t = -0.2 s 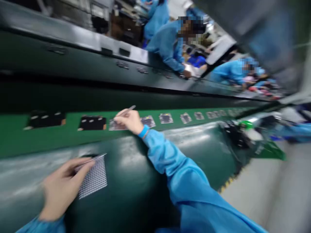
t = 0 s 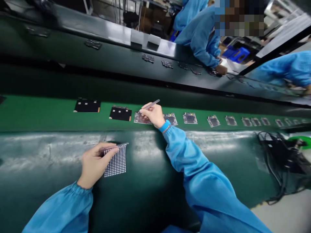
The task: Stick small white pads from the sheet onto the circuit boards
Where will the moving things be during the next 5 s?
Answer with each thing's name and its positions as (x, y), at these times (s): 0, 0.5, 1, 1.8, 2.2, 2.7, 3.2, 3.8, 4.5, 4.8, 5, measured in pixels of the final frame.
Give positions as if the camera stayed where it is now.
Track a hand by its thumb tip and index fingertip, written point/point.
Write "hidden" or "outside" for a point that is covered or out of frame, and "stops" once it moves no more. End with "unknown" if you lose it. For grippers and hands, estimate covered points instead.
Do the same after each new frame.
sheet of small white pads: (116, 161) (117, 161) (117, 161) (117, 161) (117, 159) (117, 160) (117, 158) (140, 155) (147, 153) stops
metal tweezers: (150, 106) (155, 104) (159, 105) (151, 116) (152, 110) (126, 106) (135, 134) (166, 147) (171, 146) (185, 134) (180, 133)
black circuit board: (121, 114) (121, 114) (121, 114) (138, 114) (145, 111) (150, 121) stops
black circuit board: (87, 106) (87, 106) (87, 106) (87, 106) (87, 106) (114, 107) (115, 118) stops
left hand: (118, 146)/(116, 145) (118, 147)/(115, 145) (118, 147)/(115, 146) (118, 147)/(115, 145) (118, 147)/(117, 145) (119, 146)/(118, 145) (119, 146)/(117, 144) (141, 148)/(138, 140) (147, 143)/(146, 140) stops
right hand: (141, 111)/(144, 109) (145, 109)/(149, 107) (149, 109)/(153, 108) (146, 117)/(147, 112) (139, 117)/(142, 107) (118, 112)/(118, 104) (120, 139)/(119, 132) (152, 147)/(153, 143) (160, 142)/(160, 136) (174, 133)/(167, 130) (169, 135)/(169, 133)

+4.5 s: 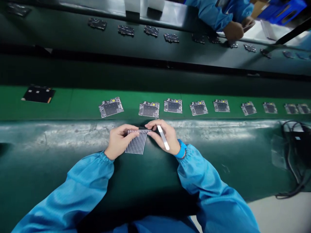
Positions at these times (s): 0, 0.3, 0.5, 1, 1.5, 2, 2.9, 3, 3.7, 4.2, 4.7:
metal tweezers: (162, 135) (177, 123) (172, 122) (166, 122) (168, 121) (176, 98) (181, 102) (176, 106) (162, 120) (162, 121) (164, 118)
right hand: (150, 132)/(150, 125) (165, 122)/(158, 118) (160, 124)/(161, 122) (156, 126)/(157, 124) (160, 122)/(161, 121) (165, 100)/(170, 99) (170, 103)/(174, 102) (166, 108)/(169, 107) (154, 125)/(157, 123) (155, 124)/(158, 122) (156, 119)/(159, 118)

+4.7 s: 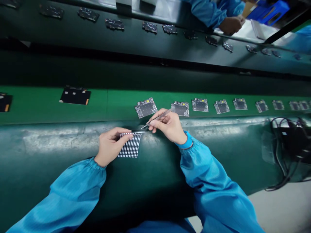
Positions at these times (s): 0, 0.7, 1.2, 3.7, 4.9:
metal tweezers: (157, 118) (158, 98) (163, 99) (159, 119) hidden
black circuit board: (75, 96) (75, 96) (75, 96) (75, 96) (130, 105)
right hand: (149, 120)/(153, 119) (150, 101)/(152, 100) (155, 102)/(157, 101) (153, 127)/(150, 126) (134, 108)/(134, 96)

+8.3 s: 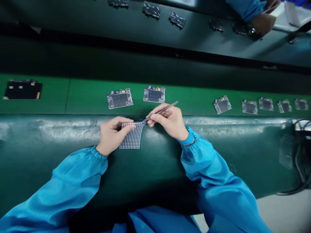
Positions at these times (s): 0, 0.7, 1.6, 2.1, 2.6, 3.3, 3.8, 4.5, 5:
metal tweezers: (160, 112) (171, 97) (178, 83) (183, 83) (187, 85) (194, 86) (200, 87) (205, 88) (185, 98)
right hand: (150, 115)/(151, 115) (161, 96)/(163, 98) (168, 82)/(171, 84) (173, 84)/(175, 86) (178, 85)/(179, 87) (184, 85)/(185, 88) (190, 85)/(190, 88) (194, 86)/(195, 89) (174, 99)/(175, 99)

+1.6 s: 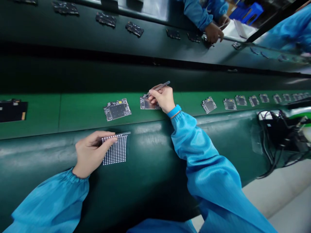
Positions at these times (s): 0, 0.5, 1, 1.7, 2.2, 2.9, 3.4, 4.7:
metal tweezers: (157, 89) (162, 89) (166, 90) (172, 91) (177, 91) (181, 92) (162, 104) (168, 97)
right hand: (148, 89)/(151, 91) (153, 90)/(155, 92) (157, 91)/(159, 93) (163, 91)/(164, 93) (168, 90)/(169, 93) (172, 91)/(173, 93) (152, 106)/(154, 105) (158, 97)/(160, 99)

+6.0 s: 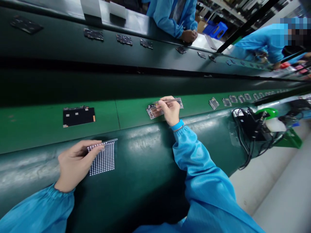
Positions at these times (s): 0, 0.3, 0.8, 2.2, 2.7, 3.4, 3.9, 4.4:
metal tweezers: (165, 102) (157, 108) (126, 111) (108, 113) (134, 107) (122, 118) (119, 124) (120, 123)
right hand: (159, 101)/(159, 101) (153, 112)/(150, 110) (119, 118)/(116, 110) (102, 115)/(91, 107) (127, 105)/(123, 106) (114, 123)/(116, 119) (108, 131)/(112, 129) (109, 131)/(114, 129)

